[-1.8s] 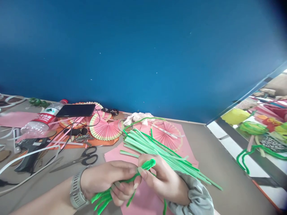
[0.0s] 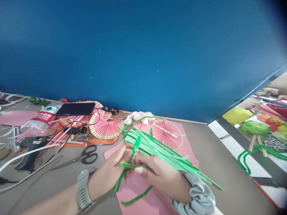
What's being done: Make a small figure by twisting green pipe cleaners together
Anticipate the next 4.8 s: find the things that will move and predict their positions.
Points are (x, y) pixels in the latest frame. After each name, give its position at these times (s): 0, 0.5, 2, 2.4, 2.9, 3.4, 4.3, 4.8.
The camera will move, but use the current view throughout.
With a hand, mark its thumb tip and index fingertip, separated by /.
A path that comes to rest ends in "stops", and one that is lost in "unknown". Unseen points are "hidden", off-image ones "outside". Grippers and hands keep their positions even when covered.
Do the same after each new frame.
green pipe cleaner figure: (133, 154) (133, 152) (140, 176) (134, 173) (129, 172) (130, 161) (137, 162) (134, 176)
left hand: (132, 150)/(138, 151) (132, 152)/(137, 150) (141, 168)/(141, 171) (139, 171)/(140, 176) (135, 158)/(132, 170) unknown
right hand: (136, 162)/(134, 170) (138, 151)/(140, 161) (137, 163)/(142, 171) (146, 170)/(141, 174) (143, 165)/(138, 168) (135, 170)/(128, 168) (135, 162)/(135, 164) (138, 179)/(137, 181)

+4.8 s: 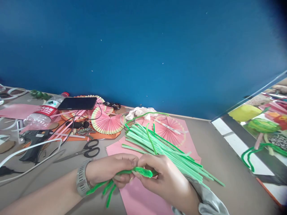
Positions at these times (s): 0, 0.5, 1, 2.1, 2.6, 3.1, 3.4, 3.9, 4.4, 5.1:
green pipe cleaner figure: (137, 171) (141, 192) (141, 181) hidden hidden hidden (94, 149) (62, 147) (77, 136) (79, 140)
black hot glue gun: (37, 141) (37, 141) (37, 141) (21, 136) (20, 104) (19, 28) (122, 116) (119, 128) (101, 136) (102, 139)
left hand: (139, 159)/(135, 172) (145, 184)/(139, 197) (138, 172)/(131, 185) unknown
right hand: (140, 174)/(140, 175) (141, 178)/(146, 184) (138, 171)/(144, 178) (11, 143)/(19, 137) unknown

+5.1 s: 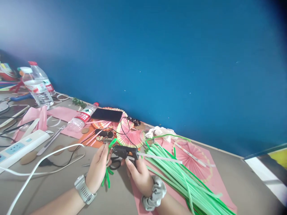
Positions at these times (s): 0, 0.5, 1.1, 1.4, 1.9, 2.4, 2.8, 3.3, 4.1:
green pipe cleaner figure: (109, 149) (110, 150) (119, 161) (136, 210) (142, 157) (185, 183) (162, 168) (166, 170) (179, 161)
black hot glue gun: (126, 153) (126, 153) (107, 134) (106, 136) (110, 138) stops
left hand: (111, 146)/(112, 152) (110, 146)/(112, 150) (117, 156)/(117, 168) (137, 201)/(140, 204) (142, 151)/(139, 166) (180, 167)/(172, 180) (164, 168)/(166, 175) (170, 162)/(172, 172) (175, 166)/(176, 169)
right hand: (128, 160)/(124, 163) (126, 160)/(125, 161) (113, 129)/(113, 127) (111, 126)/(112, 123) (149, 156)/(149, 165) (174, 160)/(181, 173) (169, 165)/(173, 174) (177, 158)/(174, 164) (185, 176)/(178, 185)

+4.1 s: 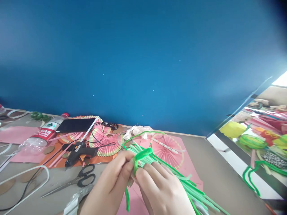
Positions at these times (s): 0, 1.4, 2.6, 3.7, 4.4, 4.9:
green pipe cleaner figure: (138, 159) (136, 175) (136, 163) (138, 170) (139, 176) (140, 177)
left hand: (132, 166)/(135, 168) (131, 169)/(134, 187) (130, 168)/(137, 177) (132, 168)/(137, 180) (133, 166)/(145, 185) (131, 172)/(137, 189)
right hand: (140, 174)/(138, 184) (144, 176)/(141, 179) (139, 165)/(139, 166) (143, 168)/(141, 172) (142, 174)/(136, 173) (145, 180)/(140, 175)

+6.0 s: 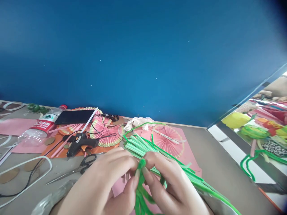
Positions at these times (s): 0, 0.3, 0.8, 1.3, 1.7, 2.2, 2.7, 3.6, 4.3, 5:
green pipe cleaner figure: (142, 167) (140, 178) (160, 145) (157, 135) (160, 133) (159, 137) (160, 136) (159, 138) (162, 140) (164, 143)
left hand: (132, 173)/(137, 181) (130, 178)/(136, 183) (155, 150)/(159, 154) (154, 137)/(157, 140) (153, 144)/(160, 141) (150, 142)/(156, 145) (159, 137)/(164, 139) (158, 139)/(157, 141) (159, 136)/(163, 140) (155, 145)/(158, 146)
right hand: (147, 171)/(149, 181) (144, 178)/(146, 186) (165, 148)/(162, 155) (163, 140)/(162, 134) (166, 138)/(165, 134) (164, 144)/(164, 139) (167, 144)/(167, 137) (164, 141)/(162, 139) (166, 143)/(162, 146) (167, 144)/(167, 147)

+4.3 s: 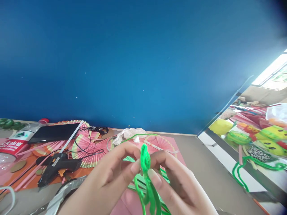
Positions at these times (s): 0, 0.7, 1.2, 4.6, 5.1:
green pipe cleaner figure: (145, 164) (148, 166) (150, 165) (148, 180) (147, 177)
left hand: (141, 158)/(146, 163) (138, 169)/(142, 170) (141, 175)/(146, 180) (143, 183)/(148, 185) (140, 175)/(144, 185)
right hand: (149, 167)/(145, 170) (152, 167)/(151, 172) (155, 168)/(153, 172) unknown

